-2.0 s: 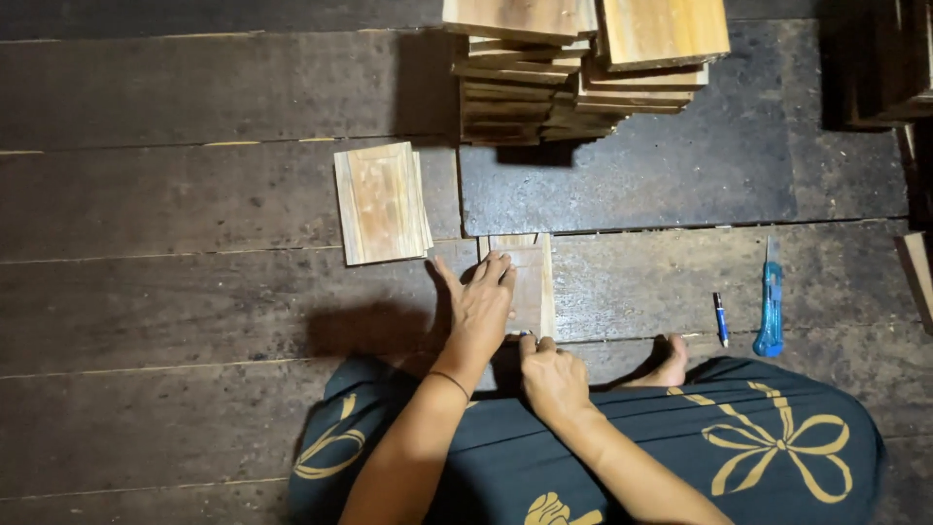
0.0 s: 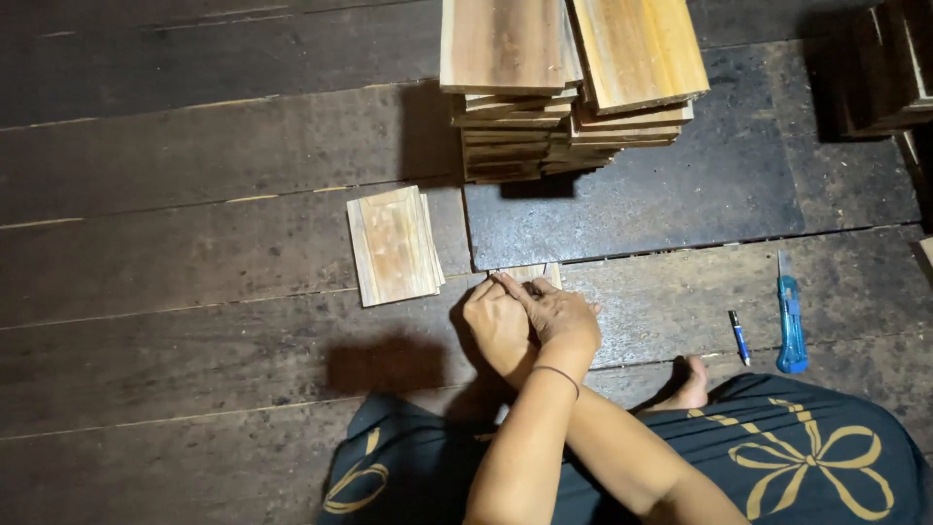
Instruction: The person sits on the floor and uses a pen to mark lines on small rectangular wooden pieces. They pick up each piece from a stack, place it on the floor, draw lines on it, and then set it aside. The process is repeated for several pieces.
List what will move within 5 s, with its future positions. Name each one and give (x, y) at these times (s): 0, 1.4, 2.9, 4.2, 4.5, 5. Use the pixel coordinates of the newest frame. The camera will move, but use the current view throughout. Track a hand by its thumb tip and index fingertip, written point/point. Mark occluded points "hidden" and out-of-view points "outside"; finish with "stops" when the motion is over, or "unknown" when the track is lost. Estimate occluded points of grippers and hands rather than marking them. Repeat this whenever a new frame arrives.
blue pen: hidden (583, 307) (636, 334) hidden (628, 366) (562, 369)
thin notched marking template: (526, 280) (525, 313) (604, 302) hidden (614, 309) (614, 309)
pale rectangular wooden piece: (529, 289) (555, 334) (402, 258) (414, 265) stops
yellow-streaked rectangular wooden piece: (640, 44) (640, 44) (640, 44) (835, 221) (581, 345) (532, 341)
left hand: (581, 315)/(560, 311) (499, 339)/(489, 313) (423, 260)/(346, 240) (489, 373)/(468, 338) (543, 361)/(520, 322) (505, 351)/(495, 326)
right hand: (468, 427)/(472, 417) (523, 356)/(572, 303) (621, 347)/(635, 310) outside/(806, 244) (606, 398)/(636, 341) (551, 394)/(572, 351)

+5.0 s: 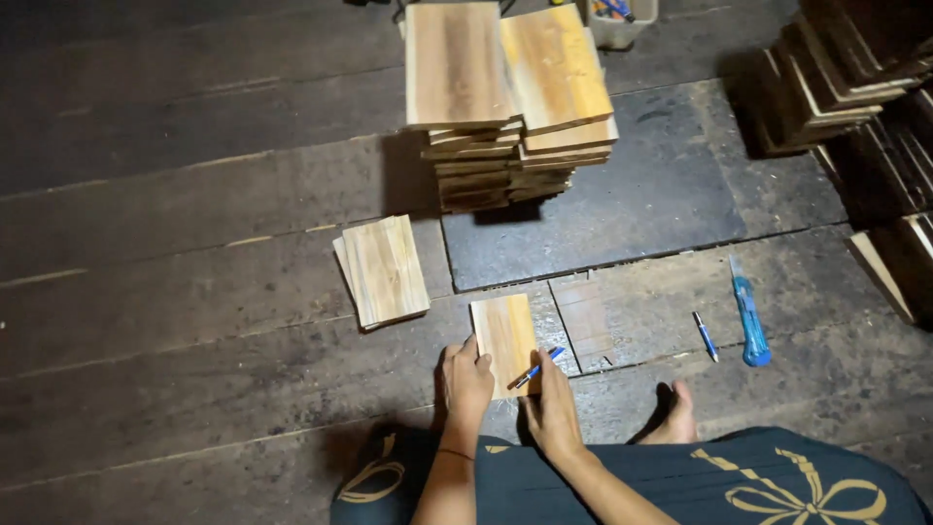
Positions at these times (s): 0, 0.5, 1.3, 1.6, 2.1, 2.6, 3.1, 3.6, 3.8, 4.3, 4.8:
blue pen: (535, 369) (616, 336) (545, 362) (541, 364) (539, 361) (537, 359) (538, 359) (536, 357) (537, 357) (565, 318) (542, 297)
thin notched marking template: (583, 321) (586, 321) (511, 336) stops
left hand: (483, 357)/(475, 336) (520, 394)/(488, 322) (510, 378)/(487, 333) (487, 387)/(487, 326) (500, 396)/(492, 330) (499, 394)/(490, 328) (514, 393)/(492, 327) (507, 382)/(493, 326) (509, 379)/(494, 327) (527, 375)/(503, 326) (527, 376)/(504, 325)
right hand: (527, 395)/(542, 350) (571, 368)/(621, 325) (520, 385)/(546, 346) (542, 382)/(545, 345) (532, 378)/(539, 343) (527, 374)/(538, 342) (535, 376)/(542, 342) (533, 372)/(536, 342) (531, 374)/(539, 340) (567, 324)/(565, 318) (540, 299)/(537, 291)

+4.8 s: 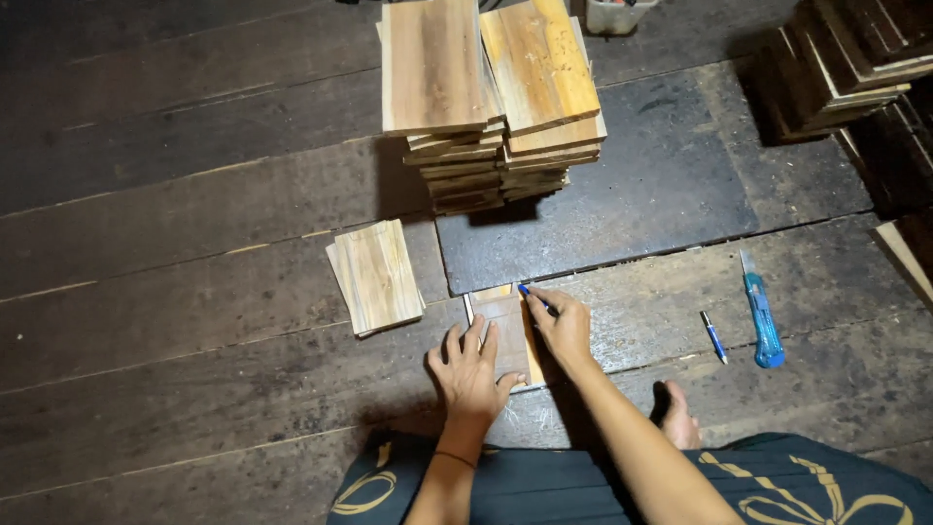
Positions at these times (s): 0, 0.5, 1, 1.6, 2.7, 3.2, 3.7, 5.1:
blue pen: (532, 296) (531, 294) (530, 291) (550, 412) (535, 344) (530, 341) (483, 316) (478, 342)
left hand: (520, 380)/(494, 328) (522, 374)/(493, 324) (520, 374)/(490, 324) (517, 359)/(491, 326) (495, 318)/(488, 248) (493, 318)/(490, 246) (482, 318)/(493, 230) (491, 317)/(496, 223)
right hand: (529, 298)/(526, 290) (549, 415)/(554, 429) (527, 293)/(525, 290) (547, 421)/(540, 403) (515, 388)/(521, 349) (515, 376)/(520, 345) (479, 344)/(476, 339) (491, 373)/(483, 356)

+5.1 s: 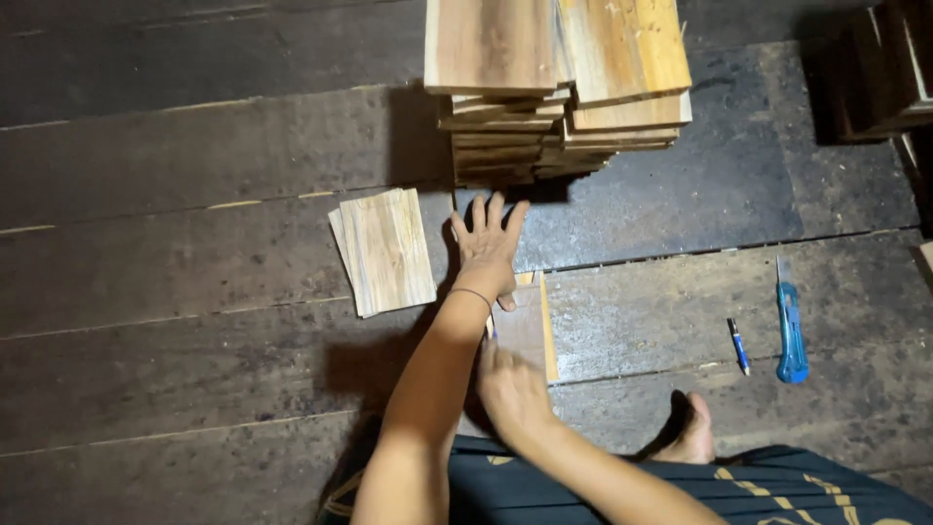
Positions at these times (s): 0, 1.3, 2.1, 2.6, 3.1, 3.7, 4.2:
blue pen: (490, 332) (566, 306) (503, 274) hidden hidden (532, 377) (516, 388)
left hand: (508, 309)/(523, 204) (514, 333)/(510, 314) (525, 376)/(509, 324) (524, 376)/(510, 318) (524, 376)/(510, 320) (498, 371)/(508, 317) (495, 359)/(507, 314)
right hand: (501, 367)/(494, 348) (573, 313)/(568, 305) (506, 283)/(505, 281) (514, 277)/(514, 273) (528, 278)/(531, 264) (539, 392)/(532, 373) (524, 409)/(522, 394)

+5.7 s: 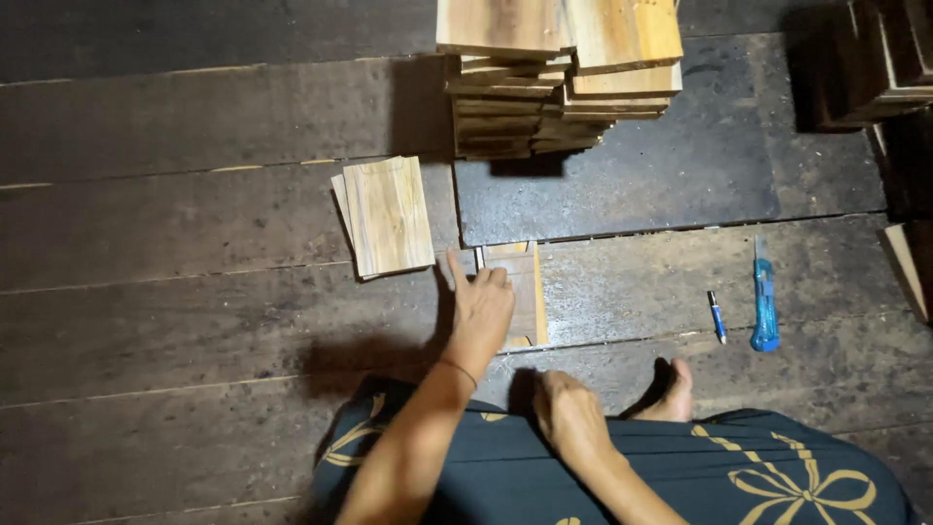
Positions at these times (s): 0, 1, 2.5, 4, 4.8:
blue pen: hidden (490, 305) (566, 302) (420, 203) (674, 14)
thin notched marking template: (512, 296) (516, 295) (587, 292) stops
yellow-streaked rectangular wooden piece: (513, 296) (513, 296) (507, 294) (381, 217) (386, 217)
yellow-edged rectangular wooden piece: (625, 29) (625, 29) (625, 29) (625, 29) outside
left hand: (498, 298)/(505, 297) (500, 251)/(536, 210) (478, 341)/(469, 298) (344, 231)/(340, 215) (329, 252)/(332, 230)
right hand: (543, 405)/(547, 389) (470, 329)/(475, 328) (535, 328)/(559, 289) (418, 214)/(419, 190) (582, 68)/(652, 15)

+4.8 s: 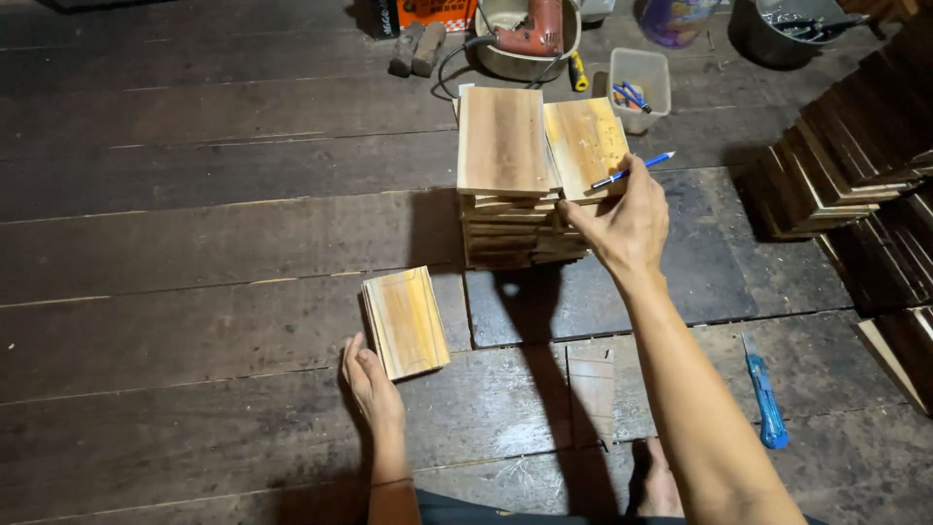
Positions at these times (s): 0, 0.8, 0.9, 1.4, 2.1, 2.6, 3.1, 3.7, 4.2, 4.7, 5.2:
blue pen: (631, 171) hidden hidden hidden (581, 412) (601, 385) (575, 417) (574, 418) (542, 421) (570, 422) (573, 427)
yellow-edged rectangular wooden piece: (589, 147) (666, 327) (621, 356) (538, 404) (512, 413) (517, 421) (512, 415) (515, 423) (510, 396) (517, 407) (521, 407)
left hand: (360, 355)/(360, 336) (395, 396)/(370, 373) (458, 399)/(429, 371) (433, 393)/(414, 369) (485, 395)/(497, 377) (494, 385)/(492, 375) (480, 380)/(487, 374) (480, 379)/(490, 377) (495, 386)/(501, 390) (494, 405)/(479, 384) (505, 416)/(484, 385)
right hand: (568, 206)/(616, 170) (762, 392)/(696, 360) (715, 409)/(653, 381) (619, 445)/(564, 420) (559, 441)/(577, 405) (569, 393)/(594, 375) (544, 435)/(564, 410) (560, 424)/(566, 405) (526, 461)/(532, 417) (543, 432)/(561, 405) (551, 438)/(566, 397)

